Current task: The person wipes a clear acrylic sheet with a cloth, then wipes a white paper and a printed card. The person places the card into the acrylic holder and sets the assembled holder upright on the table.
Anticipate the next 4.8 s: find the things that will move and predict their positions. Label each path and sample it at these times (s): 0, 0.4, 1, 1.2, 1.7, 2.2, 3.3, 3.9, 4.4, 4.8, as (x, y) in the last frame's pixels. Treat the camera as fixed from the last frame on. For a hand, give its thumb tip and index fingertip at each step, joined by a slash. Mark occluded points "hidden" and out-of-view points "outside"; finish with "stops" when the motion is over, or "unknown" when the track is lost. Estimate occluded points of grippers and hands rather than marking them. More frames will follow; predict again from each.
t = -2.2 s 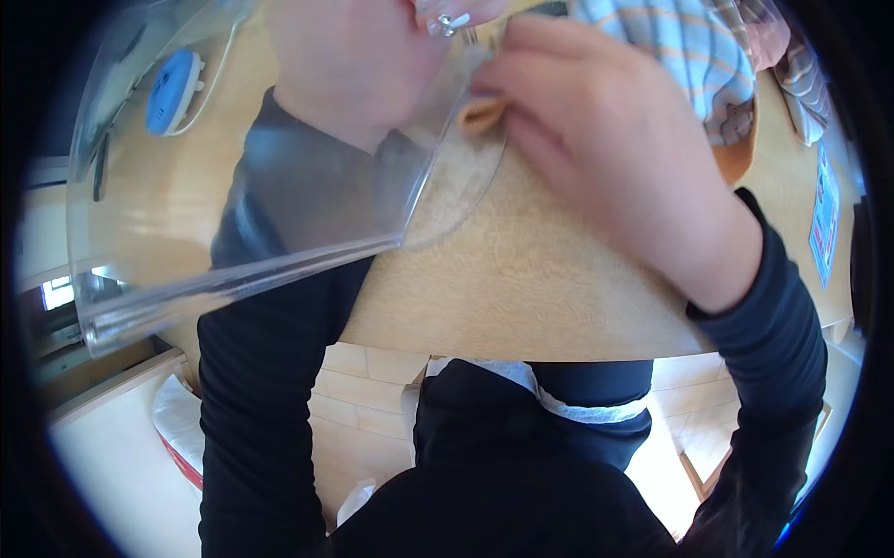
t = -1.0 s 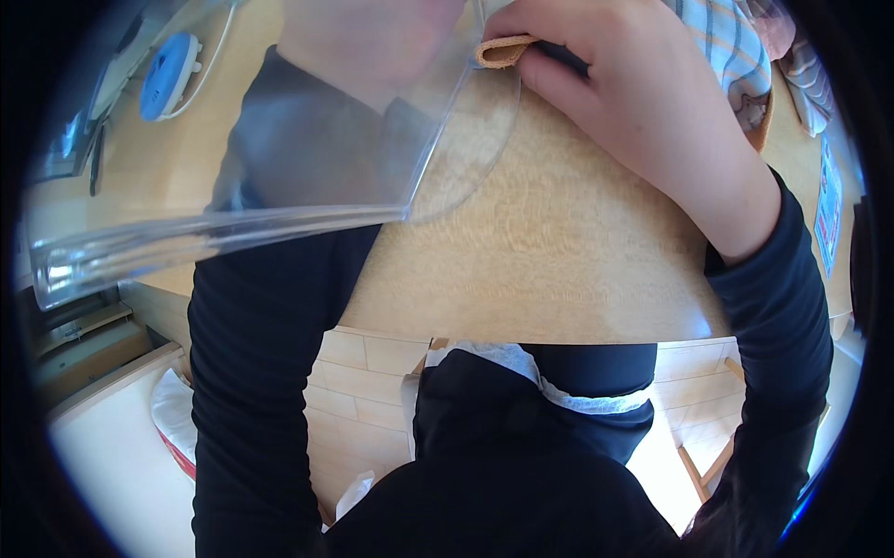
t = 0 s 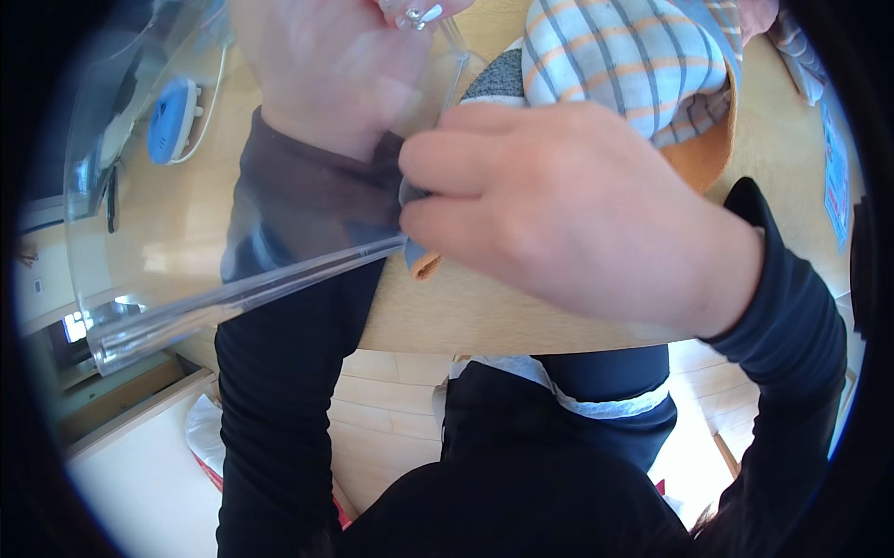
clear acrylic sign holder: (258, 146) (238, 151) (241, 162) (233, 176) (281, 161) (296, 154) (166, 136) (287, 206) (243, 241) (245, 247)
plaid cloth with orange trim: (650, 70) (650, 62) (695, 53) (643, 60) outside (634, 4) outside outside (645, 25) (646, 33)
right hand: (466, 218)/(453, 211) (456, 214)/(447, 203) (477, 95)/(460, 88) (468, 184)/(448, 173) (480, 161)/(449, 141) (459, 179)/(435, 167) (482, 154)/(482, 151) (499, 144)/(475, 127) (480, 206)/(444, 180) (466, 209)/(449, 184)

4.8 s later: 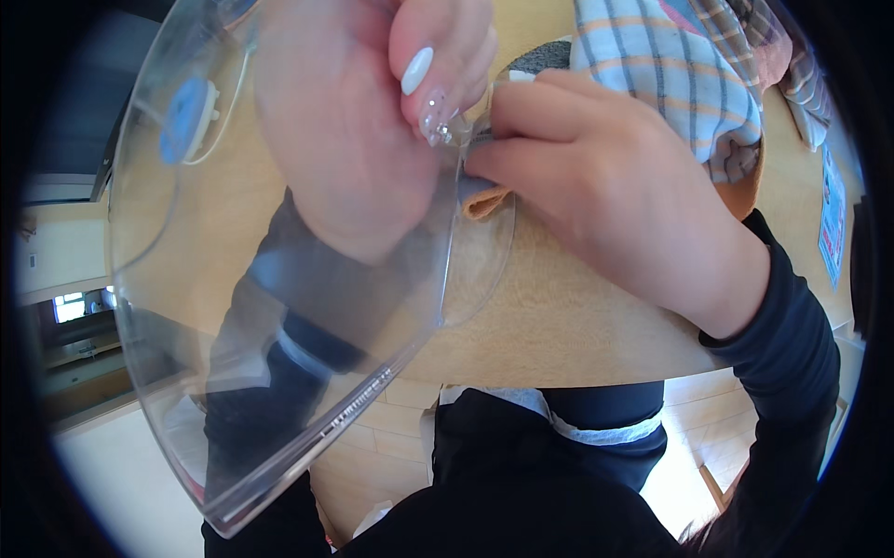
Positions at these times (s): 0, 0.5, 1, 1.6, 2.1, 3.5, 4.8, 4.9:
clear acrylic sign holder: (293, 237) (283, 245) (282, 240) (288, 211) (280, 182) (300, 106) (397, 158) (399, 158)
plaid cloth with orange trim: (684, 84) (663, 120) (669, 90) (675, 53) outside hidden outside outside
left hand: outside/(353, 75) outside/(369, 73) outside/(339, 104) outside/(327, 60) outside/(295, 69) (220, 23)/(271, 67) (337, 25)/(383, 86) (338, 26)/(383, 86)
right hand: (505, 229)/(492, 203) (505, 303)/(476, 276) (510, 291)/(482, 254) (523, 201)/(487, 172) (567, 177)/(548, 146) unknown

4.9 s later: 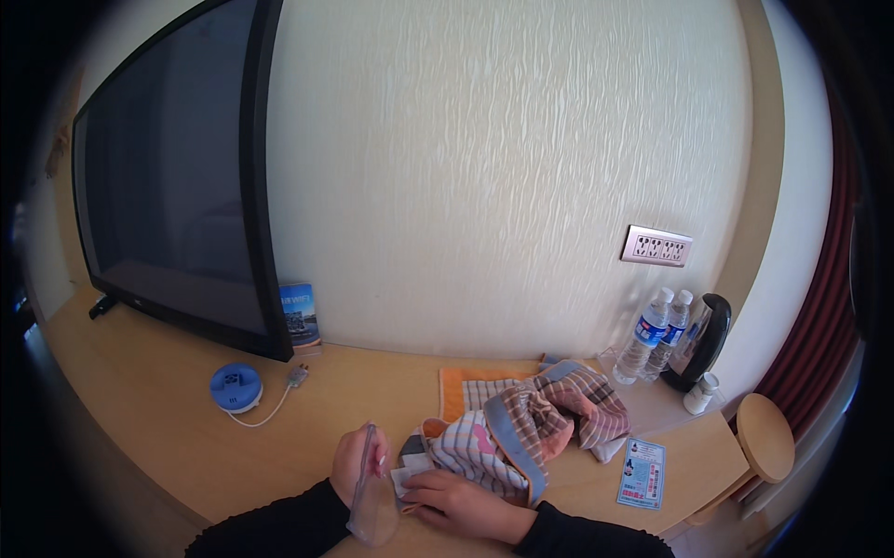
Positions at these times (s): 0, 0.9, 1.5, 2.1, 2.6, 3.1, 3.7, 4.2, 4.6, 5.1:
clear acrylic sign holder: (373, 488) (355, 486) (349, 491) (350, 478) (347, 475) (407, 442) (407, 461) (391, 451) (414, 473) (370, 513)
plaid cloth with orange trim: (514, 425) (489, 443) (489, 445) (478, 440) (476, 443) (500, 429) (487, 435) (488, 441) (475, 438) (490, 439)
left hand: (365, 423)/(376, 458) (346, 405)/(372, 447) (379, 412)/(380, 462) (390, 410)/(403, 442) (380, 405)/(407, 438) (331, 371)/(387, 373) (388, 428)/(380, 378) (369, 409)/(363, 374) (399, 437)/(398, 402) (388, 475)/(402, 446)
right hand: (415, 512)/(405, 498) (431, 504)/(415, 491) (431, 507)/(418, 496) (430, 492)/(423, 484) (423, 520)/(407, 507) (447, 473)/(444, 465) (507, 433)/(503, 425) (447, 504)/(435, 492) (483, 449)/(465, 442) (512, 416)/(509, 403)

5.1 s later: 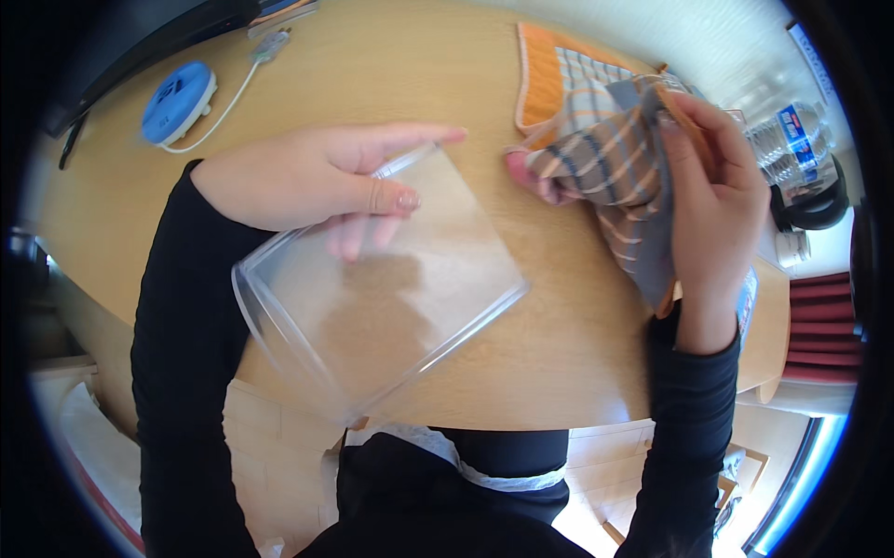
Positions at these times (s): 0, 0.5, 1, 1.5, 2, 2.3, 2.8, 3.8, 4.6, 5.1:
clear acrylic sign holder: (384, 279) (413, 268) (416, 285) (457, 258) (451, 289) (444, 294) (452, 289) (469, 293) (499, 278) (484, 249)
plaid cloth with orange trim: (622, 153) (621, 157) (664, 123) (634, 136) (619, 146) (597, 184) (612, 168) (583, 180) (621, 150) (598, 162)
left hand: (424, 193)/(450, 138) (326, 348)/(454, 133) (395, 353)/(448, 168) (445, 233)/(467, 153) (426, 214)/(484, 176) (424, 210)/(477, 177) (424, 180)/(480, 123) (419, 167)/(463, 104) (546, 393)/(573, 397) (558, 325)/(568, 312)
right hand: (672, 125)/(672, 100) (538, 254)/(504, 227) (626, 157)/(613, 127) (562, 217)/(517, 173) (575, 227)/(508, 180) (536, 376)/(471, 370) (540, 324)/(463, 312) (496, 422)/(443, 349) (489, 242)/(455, 184) (544, 358)/(469, 311)

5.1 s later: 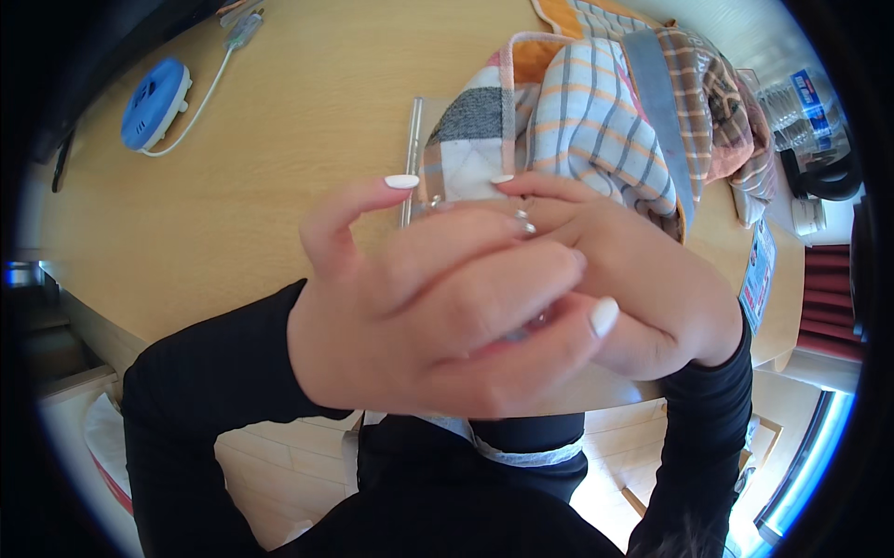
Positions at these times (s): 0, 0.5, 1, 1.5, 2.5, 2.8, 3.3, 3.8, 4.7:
clear acrylic sign holder: (489, 230) (452, 94) (453, 72) (429, 100) (442, 227) (452, 233) (459, 228) (460, 226) (428, 256)
plaid cloth with orange trim: (615, 126) (672, 113) (690, 94) (693, 89) (656, 89) (636, 96) (647, 109) (598, 136) (593, 138)
left hand: (575, 312)/(586, 301) (361, 114)/(379, 84) (417, 169)/(397, 57) (306, 44)/(339, 55) (400, 122)/(432, 73) (394, 91)/(475, 68) (417, 92)/(471, 63) (425, 108)/(461, 52) (429, 116)/(483, 81)
right hand: (561, 354)/(477, 295) (612, 188)/(582, 215) (583, 140)/(578, 88) (592, 127)/(585, 82) (585, 155)/(541, 103) (548, 167)/(486, 117) (534, 166)/(471, 122) (428, 257)/(388, 232) (463, 220)/(387, 189)

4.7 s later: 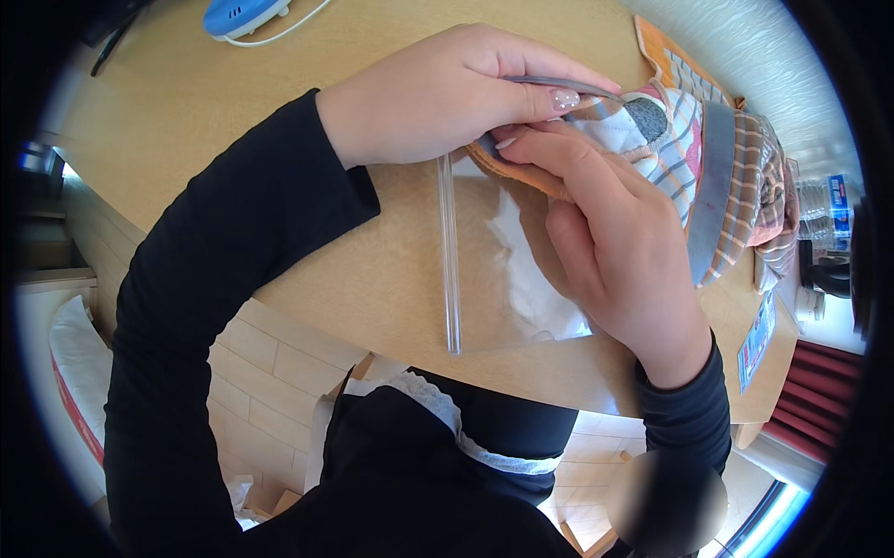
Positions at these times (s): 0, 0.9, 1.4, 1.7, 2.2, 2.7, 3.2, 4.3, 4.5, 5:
clear acrylic sign holder: (520, 230) (500, 217) (441, 107) (459, 211) (389, 79) (483, 220) (444, 244) (427, 12) outside outside
plaid cloth with orange trim: (698, 174) (702, 167) (663, 168) (696, 171) (662, 179) (684, 161) (659, 164) (741, 160) (756, 167) (783, 194)
left hand: (572, 107)/(611, 98) (545, 92)/(587, 83) outside (499, 65)/(548, 61) outside (537, 71)/(566, 59) (552, 74)/(564, 97) outside outside/(477, 1) outside/(577, 51)
right hand: (568, 205)/(519, 153) (592, 185)/(546, 135) (548, 236)/(484, 197) (592, 174)/(542, 129) (526, 239)/(473, 204) (562, 168)/(502, 117) (482, 221)/(416, 187) (636, 133)/(610, 107) (691, 84)/(676, 56) (723, 116)/(713, 67)

